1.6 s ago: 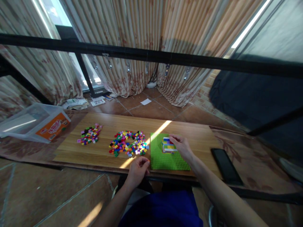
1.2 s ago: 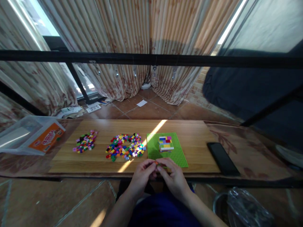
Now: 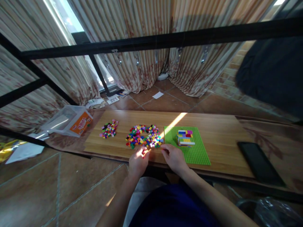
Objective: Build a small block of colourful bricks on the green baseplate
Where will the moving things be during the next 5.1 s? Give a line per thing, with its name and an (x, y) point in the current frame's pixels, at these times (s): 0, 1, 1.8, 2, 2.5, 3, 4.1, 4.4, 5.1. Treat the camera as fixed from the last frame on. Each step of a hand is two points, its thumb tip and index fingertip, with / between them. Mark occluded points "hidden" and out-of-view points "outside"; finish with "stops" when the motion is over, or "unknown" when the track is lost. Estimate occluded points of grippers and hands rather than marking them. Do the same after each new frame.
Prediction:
small lilac brick: (160, 146) (191, 139) (192, 133) stops
left hand: (148, 153)/(147, 151) (158, 155)/(160, 150) (159, 153)/(160, 150) (159, 154)/(160, 150) (158, 153)/(160, 149) (158, 155)/(159, 151) (155, 158)/(157, 151) stops
right hand: (163, 151)/(160, 149) (190, 141)/(188, 138) (194, 131)/(192, 130) (190, 131)/(188, 131) (189, 132)/(187, 132) (198, 131)/(195, 131) (161, 143)/(160, 142) (158, 142)/(157, 139) (158, 143)/(157, 142)

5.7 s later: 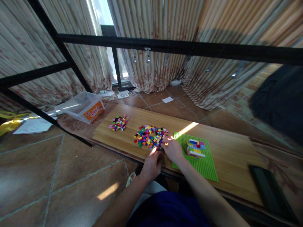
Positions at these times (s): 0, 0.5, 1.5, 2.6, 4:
left hand: (162, 161)/(165, 156) (159, 159)/(163, 154) (145, 146)/(147, 143) (146, 145)/(148, 141) (167, 151)/(164, 152)
right hand: (162, 143)/(162, 143) (166, 142)/(164, 142) (158, 142)/(156, 138) (153, 142)/(151, 138) (166, 157)/(164, 155)

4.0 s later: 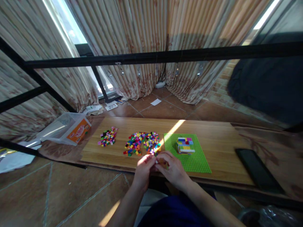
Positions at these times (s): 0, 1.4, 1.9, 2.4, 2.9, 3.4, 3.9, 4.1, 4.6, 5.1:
pale pink-white brick: (156, 160) (181, 138) stops
small teal brick: hidden hidden hidden hidden hidden hidden hidden (148, 157) (164, 144) (183, 142)
left hand: (157, 157)/(156, 158) (182, 140)/(181, 137) (182, 140)/(181, 137) (181, 139)/(180, 136) (148, 152)/(148, 148) (147, 156)/(149, 151) (146, 159)/(150, 153) (146, 156)/(149, 151) (165, 146)/(165, 142) (183, 144)/(185, 143)
right hand: (158, 163)/(156, 161) (188, 138)/(187, 136) (187, 138)/(186, 137) (196, 137)/(190, 137) (210, 149)/(207, 148) (211, 152)/(209, 151) stops

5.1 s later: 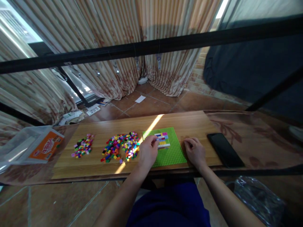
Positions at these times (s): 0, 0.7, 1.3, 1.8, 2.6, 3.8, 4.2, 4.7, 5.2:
small teal brick: (157, 139) (138, 149) (162, 136) (163, 136) hidden hidden hidden hidden hidden
small dark brick: hidden hidden hidden hidden hidden hidden hidden (149, 142) (160, 138)
left hand: (157, 142)/(159, 140) (138, 152)/(141, 149) (164, 139)/(165, 141) (164, 138)/(165, 141) (139, 151)/(142, 147) (123, 158)/(126, 154) (138, 146)/(140, 146) (148, 143)/(149, 143) (159, 141)/(162, 139)

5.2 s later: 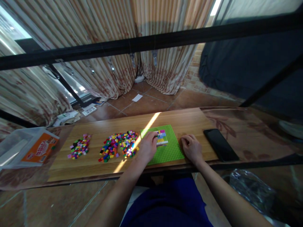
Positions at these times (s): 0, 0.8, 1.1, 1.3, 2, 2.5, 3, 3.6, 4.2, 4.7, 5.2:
small orange brick: hidden hidden hidden hidden hidden hidden hidden hidden hidden (126, 145) (139, 140)
left hand: (156, 138)/(160, 137) (158, 138)/(160, 136) (157, 137)/(160, 137) (157, 136)/(158, 137) (158, 135)/(155, 133) (145, 147)/(144, 145) (124, 162)/(122, 157) (121, 159)/(122, 153) (122, 153)/(123, 150) (126, 149)/(127, 144) (142, 144)/(141, 139)

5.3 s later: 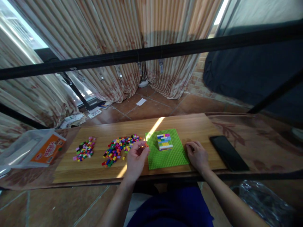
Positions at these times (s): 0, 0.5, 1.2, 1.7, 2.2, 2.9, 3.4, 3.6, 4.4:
small orange brick: (145, 146) (151, 145) (151, 145) (121, 158) hidden hidden hidden hidden hidden
small magenta brick: hidden hidden hidden hidden hidden hidden (117, 147) (122, 147) (158, 141)
left hand: (149, 148)/(147, 144) (152, 146)/(154, 143) (154, 148)/(152, 144) (125, 159)/(125, 154) (119, 156)/(120, 151) (115, 154)/(117, 152) (118, 150)/(119, 149) (124, 149)/(124, 147) (159, 142)/(161, 141)

